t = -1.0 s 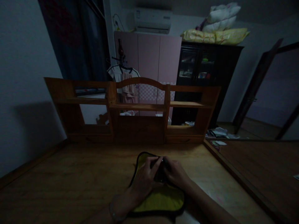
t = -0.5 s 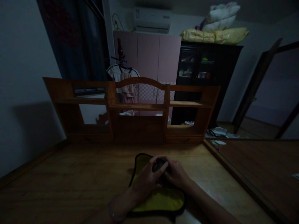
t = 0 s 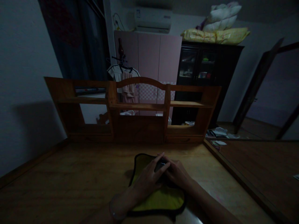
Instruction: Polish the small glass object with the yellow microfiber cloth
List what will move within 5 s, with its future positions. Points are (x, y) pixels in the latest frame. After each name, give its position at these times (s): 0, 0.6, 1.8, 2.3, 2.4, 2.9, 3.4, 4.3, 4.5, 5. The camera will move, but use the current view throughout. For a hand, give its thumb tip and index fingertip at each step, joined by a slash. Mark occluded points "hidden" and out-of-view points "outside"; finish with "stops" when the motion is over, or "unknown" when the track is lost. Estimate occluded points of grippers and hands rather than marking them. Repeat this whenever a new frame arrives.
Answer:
left hand: (159, 180)/(169, 164) (160, 181)/(164, 156) (161, 181)/(164, 158) (162, 182)/(164, 158) (160, 181)/(164, 158) (160, 182)/(163, 158) (159, 182)/(163, 157) stops
right hand: (163, 169)/(160, 155) (163, 166)/(160, 157) (164, 167)/(160, 160) (165, 170)/(162, 165) (163, 169)/(162, 163) (164, 171)/(160, 158) (164, 168)/(160, 161) (165, 167)/(161, 162) (164, 168)/(162, 162) (164, 168)/(159, 155)

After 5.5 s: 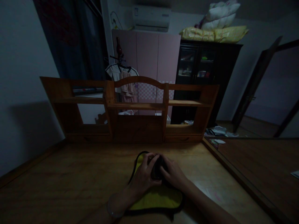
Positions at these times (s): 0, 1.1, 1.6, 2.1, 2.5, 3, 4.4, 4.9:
left hand: (159, 180)/(160, 157) (159, 181)/(160, 157) (159, 179)/(161, 157) (162, 179)/(160, 157) (161, 179)/(160, 157) (158, 180)/(163, 158) (157, 174)/(162, 157) (158, 180)/(162, 159)
right hand: (161, 168)/(158, 154) (162, 168)/(159, 156) (162, 165)/(158, 158) (163, 164)/(160, 163) (163, 167)/(159, 161) (162, 165)/(160, 161) (162, 164)/(158, 158) (163, 168)/(159, 156)

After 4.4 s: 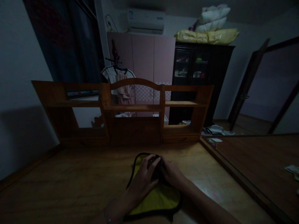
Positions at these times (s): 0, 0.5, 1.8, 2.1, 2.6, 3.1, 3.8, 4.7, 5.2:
yellow microfiber cloth with dark trim: (155, 192) (154, 193) (156, 195) (156, 196) (157, 197) (157, 198) (156, 197) (156, 199) (156, 195)
left hand: (155, 176)/(160, 158) (157, 182)/(160, 161) (158, 185)/(159, 159) (158, 184)/(159, 158) (158, 185)/(161, 159) (158, 181)/(160, 159) (160, 182)/(160, 160) (159, 181)/(158, 158) (158, 182)/(161, 161)
right hand: (160, 166)/(156, 159) (161, 170)/(157, 158) (161, 173)/(157, 157) (161, 171)/(156, 158) (161, 171)/(156, 159) (161, 167)/(160, 164) (161, 171)/(156, 159) (160, 169)/(158, 165) (160, 171)/(156, 157)

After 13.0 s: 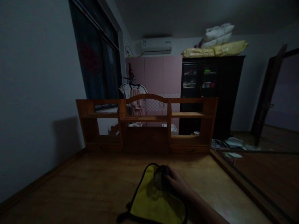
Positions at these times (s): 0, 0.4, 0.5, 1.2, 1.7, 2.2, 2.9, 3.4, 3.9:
small round glass object: (161, 178) (165, 178) (162, 176) (160, 172) (159, 170) (159, 171) (162, 175) stops
yellow microfiber cloth with dark trim: (155, 197) (160, 198) (155, 196) (154, 190) (160, 187) (161, 190) (160, 197) (163, 200) (161, 201)
right hand: (165, 175)/(163, 167) (165, 173)/(164, 167) (165, 173)/(163, 167) (166, 170)/(164, 166) (167, 162)/(163, 164) (166, 163)/(161, 165) (166, 172)/(164, 165) (167, 172)/(169, 178) (165, 174)/(162, 169)

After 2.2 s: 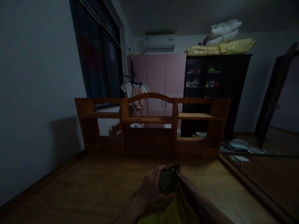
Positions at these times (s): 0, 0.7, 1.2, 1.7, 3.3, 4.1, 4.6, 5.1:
small round glass object: (167, 182) (170, 186) (171, 188) (170, 188) (170, 185) (170, 187) (168, 182) (168, 186)
yellow microfiber cloth with dark trim: (170, 206) (168, 213) (172, 216) (170, 218) (170, 216) (169, 217) (171, 211) (171, 214)
left hand: (173, 198)/(166, 168) (173, 203)/(172, 173) (177, 206)/(174, 174) (179, 208)/(172, 173) (176, 201)/(172, 172) (179, 206)/(172, 173) (174, 194)/(167, 169) (177, 203)/(169, 172)
right hand: (175, 173)/(168, 173) (174, 183)/(171, 173) (175, 182)/(178, 189) (174, 184)/(169, 178) (175, 187)/(170, 174) (175, 181)/(172, 183) (175, 182)/(170, 173) (178, 182)/(172, 176)

